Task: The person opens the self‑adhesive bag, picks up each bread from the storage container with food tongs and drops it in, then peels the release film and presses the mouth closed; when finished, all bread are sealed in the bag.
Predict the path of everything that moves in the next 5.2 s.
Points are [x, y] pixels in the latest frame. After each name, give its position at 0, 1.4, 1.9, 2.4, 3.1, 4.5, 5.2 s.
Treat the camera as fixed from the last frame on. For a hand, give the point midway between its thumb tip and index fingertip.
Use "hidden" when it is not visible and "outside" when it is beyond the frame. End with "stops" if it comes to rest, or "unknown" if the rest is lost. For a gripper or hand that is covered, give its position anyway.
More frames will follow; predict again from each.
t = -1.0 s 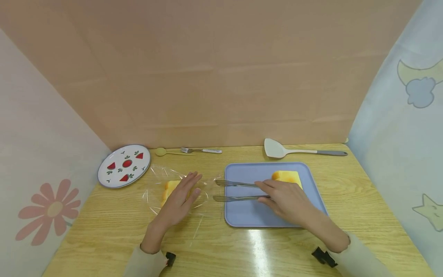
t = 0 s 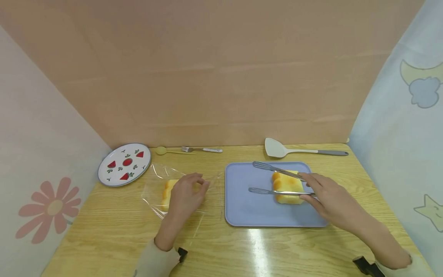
metal food tongs: [293, 192] [324, 192] [333, 194] [333, 194] [328, 194] [269, 198] [259, 196]
yellow bread block: [288, 187] [288, 187] [288, 187] [288, 187] [283, 188] [226, 192] [219, 193]
left hand: [209, 185] [209, 189] [205, 178] [204, 176] [206, 177] [203, 175] [205, 178]
right hand: [304, 188] [336, 190] [341, 191] [340, 193] [333, 197] [272, 198] [263, 195]

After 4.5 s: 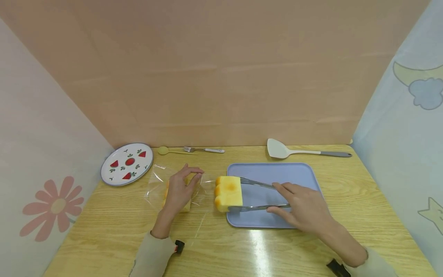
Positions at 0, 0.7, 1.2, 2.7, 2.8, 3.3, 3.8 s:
metal food tongs: [271, 199] [261, 197] [262, 197] [255, 199] stops
yellow bread block: [228, 193] [221, 194] [221, 194] [214, 197] stops
clear self-adhesive plastic bag: [181, 192] [179, 192] [178, 192] [175, 193] [174, 193] [172, 194] [175, 192]
left hand: [205, 176] [207, 179] [205, 190] [208, 187] [208, 188] [206, 188] [209, 184]
right hand: [274, 199] [265, 196] [265, 194] [259, 201] [259, 201] stops

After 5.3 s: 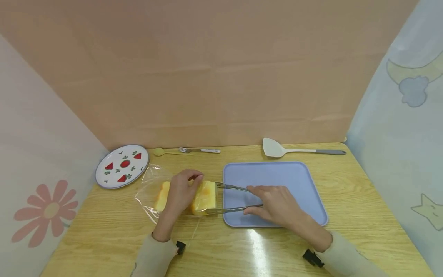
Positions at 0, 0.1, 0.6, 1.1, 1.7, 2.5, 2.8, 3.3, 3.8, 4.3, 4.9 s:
yellow bread block: [165, 196] [165, 197] [164, 195] [166, 199] [164, 202] [169, 197] [172, 194] [177, 189] [175, 191] [172, 192] [172, 192]
clear self-adhesive plastic bag: [173, 193] [173, 194] [171, 195] [173, 197] [173, 198] [178, 194] [179, 194] stops
left hand: [205, 178] [205, 177] [203, 193] [206, 193] [204, 184] [207, 177] [203, 182] [202, 202] [204, 201] [206, 192] [205, 192]

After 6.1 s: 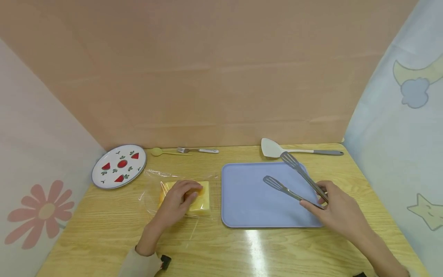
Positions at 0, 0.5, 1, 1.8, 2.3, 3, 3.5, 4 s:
metal food tongs: [307, 192] [335, 194] [346, 199] stops
yellow bread block: [169, 192] [169, 192] [169, 192] [169, 192] [169, 192] [166, 194] [165, 196] [175, 202]
left hand: [202, 194] [202, 194] [202, 194] [200, 190] [200, 182] [202, 182] [196, 181] [183, 174]
right hand: [314, 197] [345, 196] [358, 203] [360, 201] [363, 202] [354, 186] [340, 189] [308, 196]

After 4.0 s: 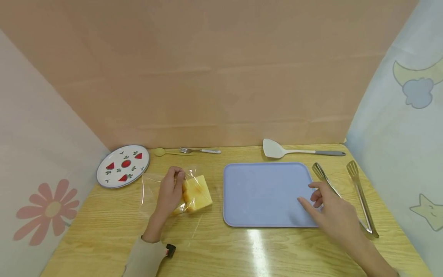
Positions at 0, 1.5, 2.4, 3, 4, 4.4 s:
yellow bread block: [197, 193] [202, 180] [192, 178] [195, 176] [186, 179] [183, 180]
yellow bread block: [177, 201] [190, 197] [194, 205] [198, 201] [197, 194] [191, 198]
clear self-adhesive plastic bag: [181, 193] [195, 189] [194, 196] [196, 191] [190, 182] [186, 183]
left hand: [185, 173] [172, 173] [174, 171] [177, 178] [157, 167] [147, 169]
right hand: [309, 196] [219, 191] [221, 177] [224, 174] [222, 170] [223, 171]

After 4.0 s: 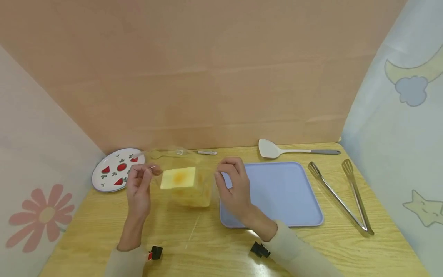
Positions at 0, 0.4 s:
left hand: [151, 171] [141, 173]

